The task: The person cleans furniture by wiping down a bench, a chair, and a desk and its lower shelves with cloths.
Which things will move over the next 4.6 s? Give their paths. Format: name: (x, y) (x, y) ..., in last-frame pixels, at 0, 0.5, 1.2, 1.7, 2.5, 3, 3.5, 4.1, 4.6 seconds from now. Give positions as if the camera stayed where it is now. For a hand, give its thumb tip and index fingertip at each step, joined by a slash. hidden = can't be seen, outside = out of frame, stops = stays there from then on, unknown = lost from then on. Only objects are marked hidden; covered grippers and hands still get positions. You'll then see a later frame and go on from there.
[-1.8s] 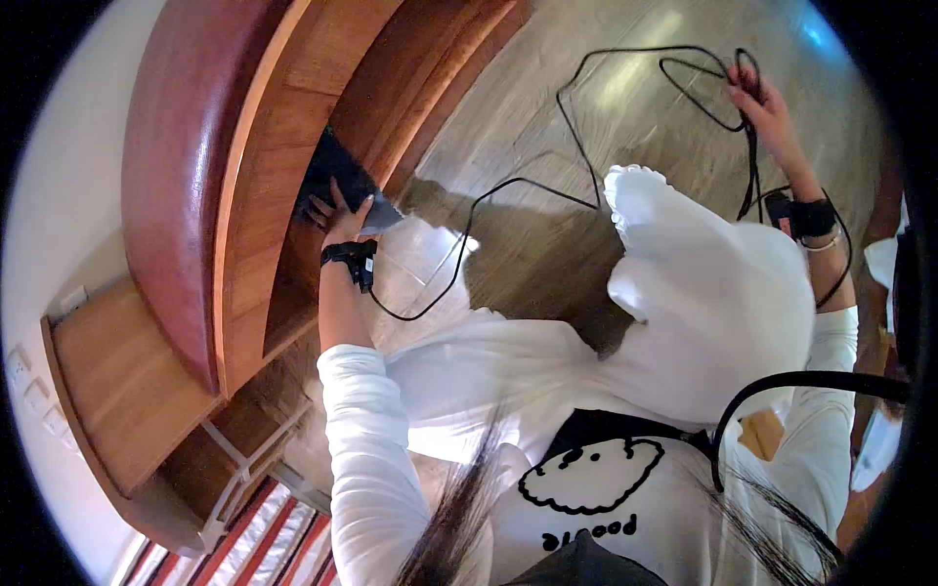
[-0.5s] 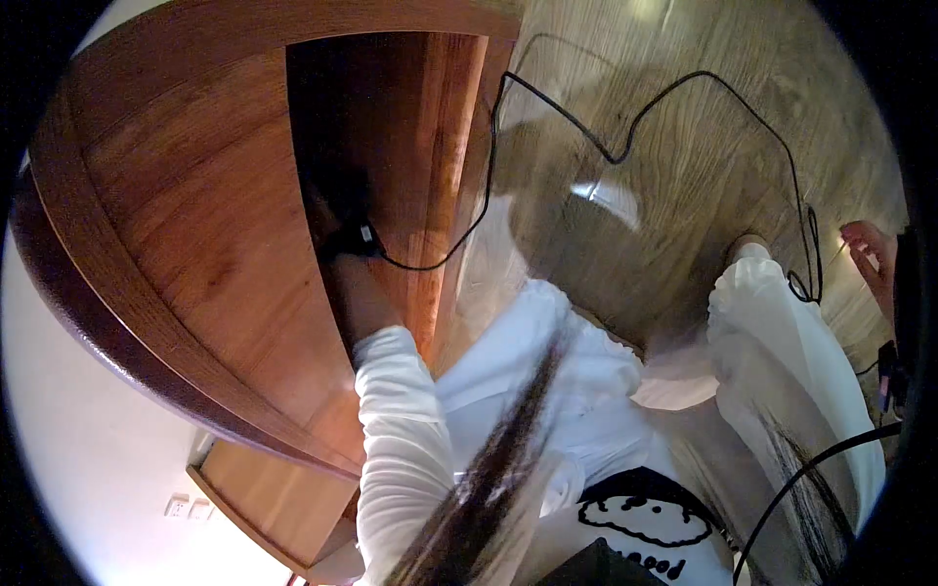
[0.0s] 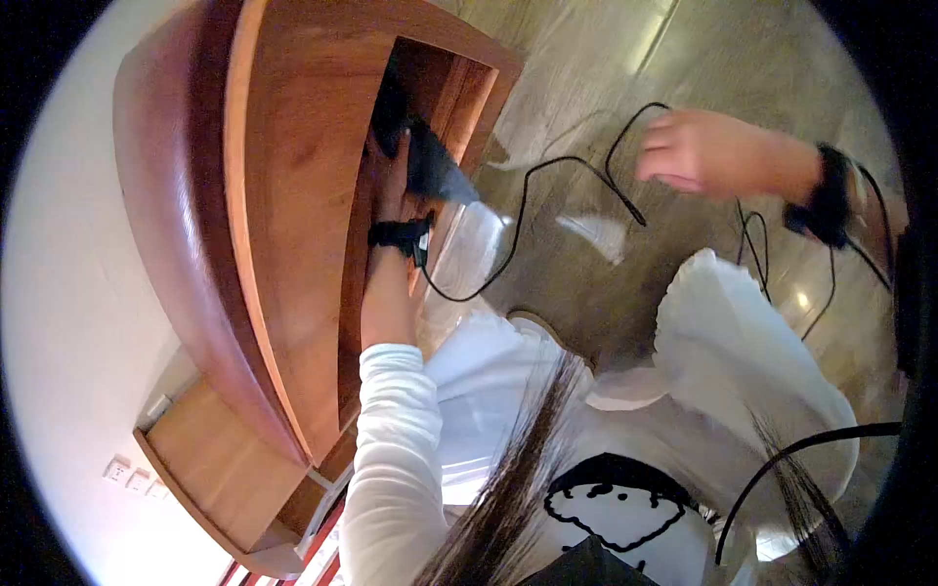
gray and green cleaning cloth: (418, 151) (400, 150) hidden hidden (527, 116) (426, 279) (449, 175) (463, 111) (426, 270)
left hand: (410, 124)/(362, 115) (429, 217)/(434, 191) unknown
right hand: (671, 176)/(652, 166) (429, 195)/(400, 158) (462, 121)/(450, 91) (494, 152)/(464, 118) (538, 91)/(529, 85) (522, 114)/(518, 112) (544, 83)/(540, 81) (523, 113)/(516, 116) (527, 151)/(522, 151)

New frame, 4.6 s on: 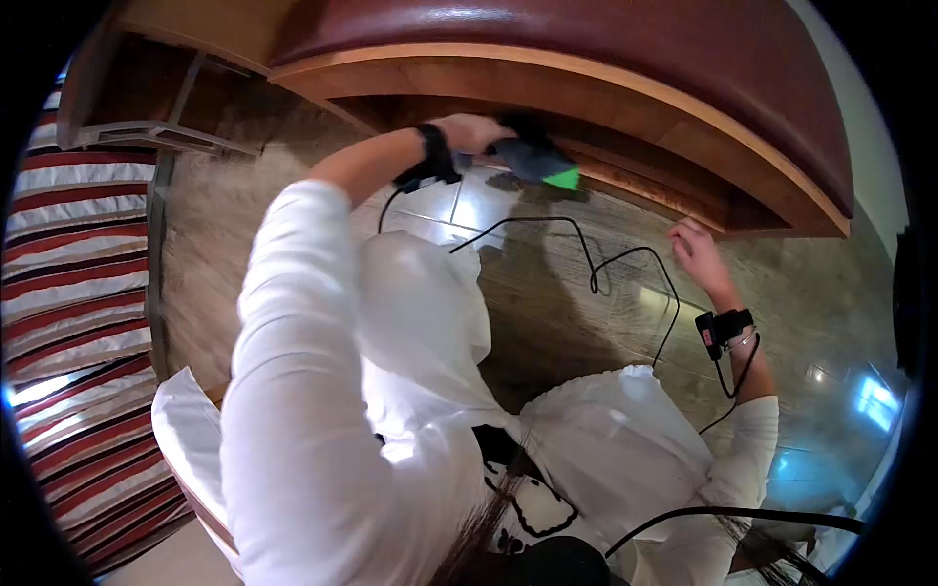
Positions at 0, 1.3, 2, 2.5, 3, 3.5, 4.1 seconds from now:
gray and green cleaning cloth: (533, 154) (512, 149) (513, 149) (543, 150) (543, 153) (364, 161) (258, 163)
left hand: (499, 155)/(517, 135) (514, 131)/(531, 141) (331, 165)/(349, 164) (304, 152)/(319, 149) (322, 155)/(339, 154) (338, 156)/(349, 153) (253, 168)/(236, 168)
right hand: (678, 238)/(675, 234) (529, 159)/(530, 167) (533, 144)/(539, 141) (575, 146)/(579, 146) (564, 147)/(575, 149) (378, 156)/(380, 155) (315, 174)/(315, 178)

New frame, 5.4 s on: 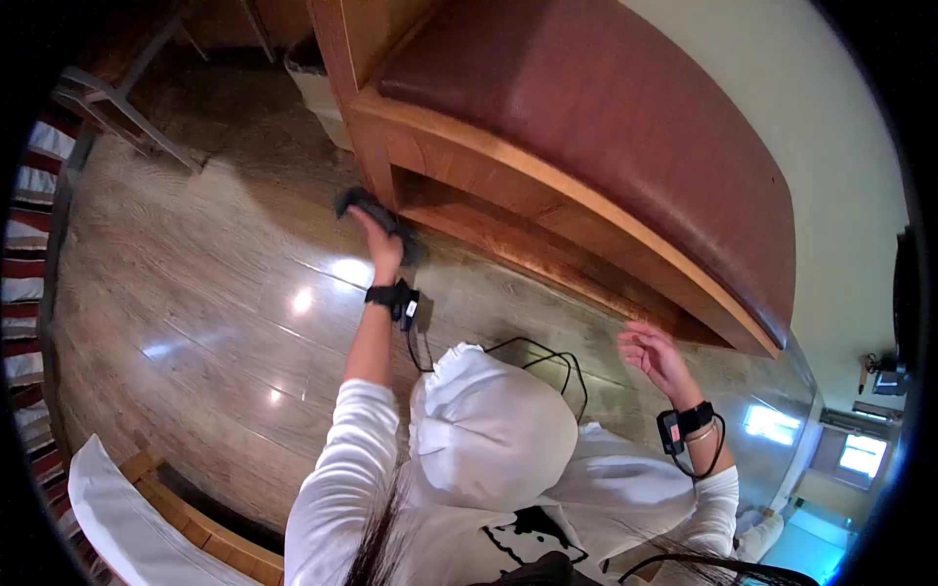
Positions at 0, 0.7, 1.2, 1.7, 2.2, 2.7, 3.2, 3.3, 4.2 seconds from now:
gray and green cleaning cloth: (375, 217) (694, 292) (769, 354) (685, 328) (652, 318) (652, 332) (756, 346) (760, 349) (775, 296)
left hand: (390, 228)/(352, 202) (651, 277)/(711, 270) (707, 301)/(735, 295) (714, 299)/(731, 290) (722, 320)/(736, 314) (749, 337)/(761, 337) (739, 315)/(759, 316) (748, 325)/(775, 323) (777, 294)/(786, 290)
right hand: (641, 331)/(627, 320) (678, 317)/(695, 259) (766, 349)/(773, 357) (680, 334)/(690, 334) (643, 327)/(657, 321) (653, 336)/(650, 333) (785, 355)/(777, 353) (781, 348)/(779, 360) (793, 295)/(788, 271)

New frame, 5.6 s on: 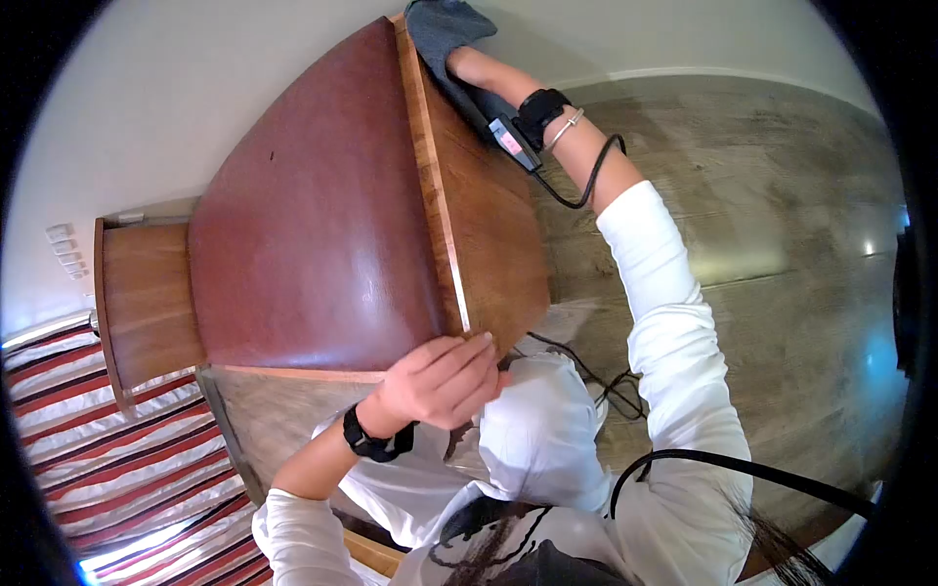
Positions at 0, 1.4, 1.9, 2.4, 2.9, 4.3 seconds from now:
gray and green cleaning cloth: (450, 51) (512, 134) (544, 240) (566, 272) (546, 255) hidden
left hand: (497, 364)/(489, 362) (522, 396)/(515, 395) (513, 346)/(512, 347) (547, 292)/(572, 247) (513, 286)/(506, 251) (556, 346)/(569, 270)
right hand: (447, 43)/(428, 18) (511, 134)/(498, 124) (548, 211)/(529, 205) (511, 273)/(502, 244) (518, 277)/(515, 243) (594, 258)/(580, 252)

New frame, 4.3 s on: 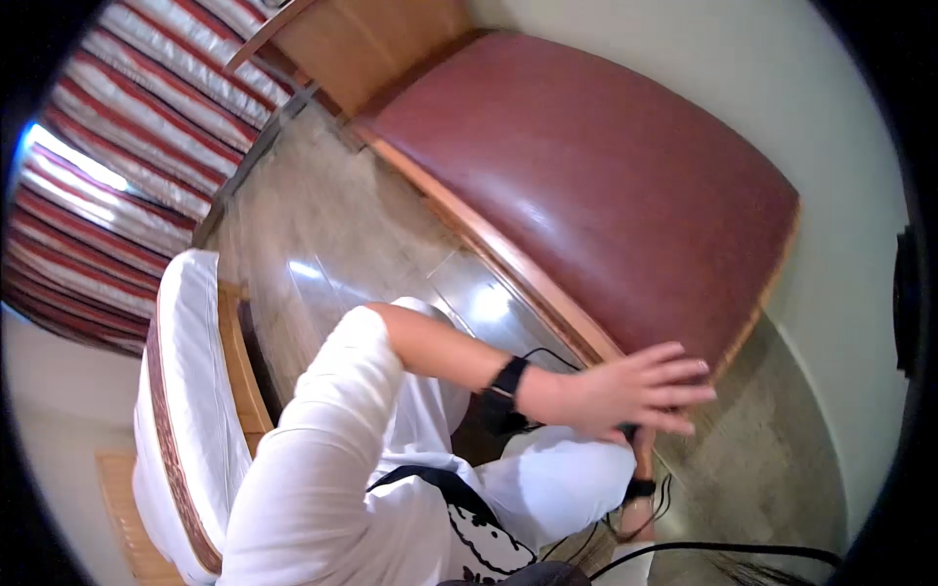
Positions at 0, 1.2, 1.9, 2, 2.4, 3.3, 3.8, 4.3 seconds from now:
gray and green cleaning cloth: hidden hidden outside outside (249, 50) (252, 71) (248, 76) (206, 105)
wooden chair with metal frame: hidden (295, 84) (295, 84) (295, 84) (295, 84) (275, 84) (262, 87) (234, 102)
left hand: (619, 448)/(693, 429) (86, 269)/(96, 252) (106, 203)/(110, 199) (112, 190)/(115, 186) (176, 131)/(183, 132) (256, 53)/(261, 62) (253, 60)/(256, 65) (221, 101)/(229, 99)

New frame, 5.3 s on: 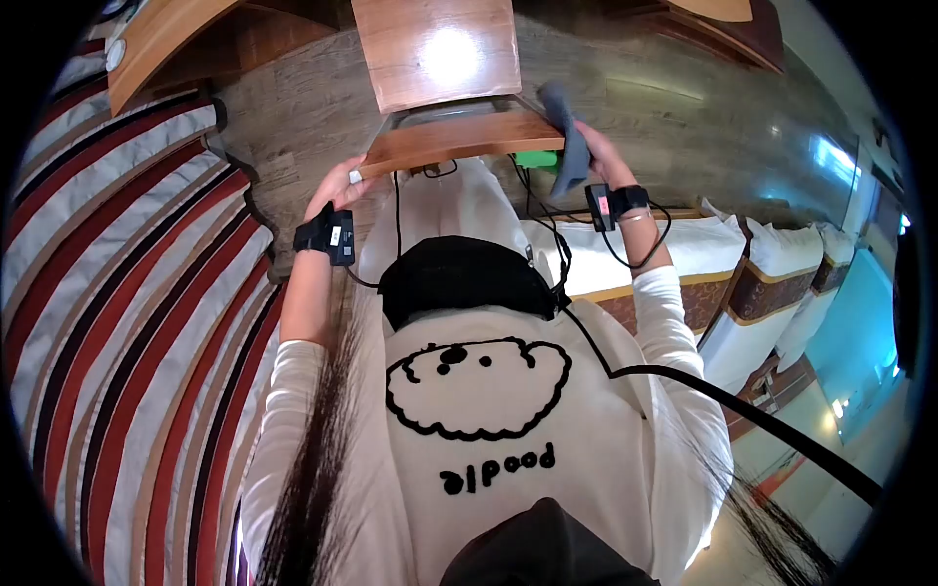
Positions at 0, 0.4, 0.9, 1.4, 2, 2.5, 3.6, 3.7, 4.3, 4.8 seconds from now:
gray and green cleaning cloth: (561, 139) (566, 98) (420, 149) (538, 121) (424, 139) (565, 103) (530, 129) (528, 128) (413, 137) (556, 137)
left hand: (364, 148)/(372, 151) (347, 138)/(370, 146) (326, 136)/(368, 138) (333, 143)/(367, 139) (333, 145)/(373, 146) (385, 170)/(384, 128) (389, 188)/(375, 148) (391, 185)/(379, 147) (384, 199)/(368, 148) (384, 193)/(384, 162)
right hand: (587, 110)/(586, 114) (559, 129)/(569, 111) (374, 167)/(362, 149) (527, 137)/(534, 114) (415, 148)/(407, 126) (580, 81)/(589, 64) (508, 129)/(503, 132) (508, 133)/(504, 138) (412, 142)/(413, 141) (555, 145)/(543, 141)

